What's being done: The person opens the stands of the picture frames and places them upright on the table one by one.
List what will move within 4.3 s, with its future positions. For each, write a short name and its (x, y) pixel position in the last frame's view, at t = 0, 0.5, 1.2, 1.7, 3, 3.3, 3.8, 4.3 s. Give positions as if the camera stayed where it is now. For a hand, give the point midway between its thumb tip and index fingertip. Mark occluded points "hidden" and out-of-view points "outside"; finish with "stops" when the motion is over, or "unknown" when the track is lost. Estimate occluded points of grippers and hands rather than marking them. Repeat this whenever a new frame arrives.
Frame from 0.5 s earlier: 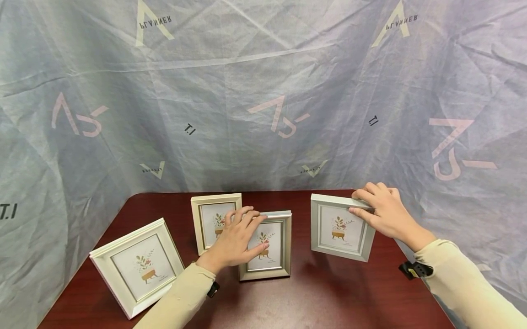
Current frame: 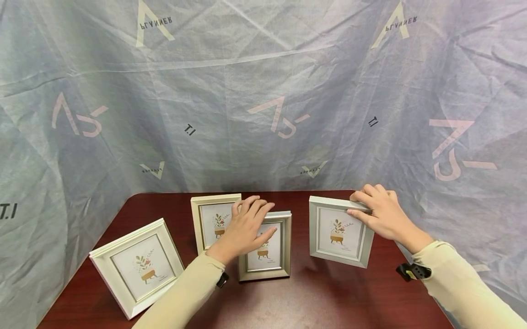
pale blue-green picture frame: (340, 233) (333, 239) (327, 247) (320, 256) (317, 263) (316, 264) (314, 269) (313, 269)
left hand: (275, 218) (301, 207) (306, 211) (303, 219) (302, 227) (302, 228) (298, 232) (298, 233)
right hand: (351, 208) (343, 214) (336, 217) (331, 227) (331, 237) (330, 239) (328, 243) (328, 243)

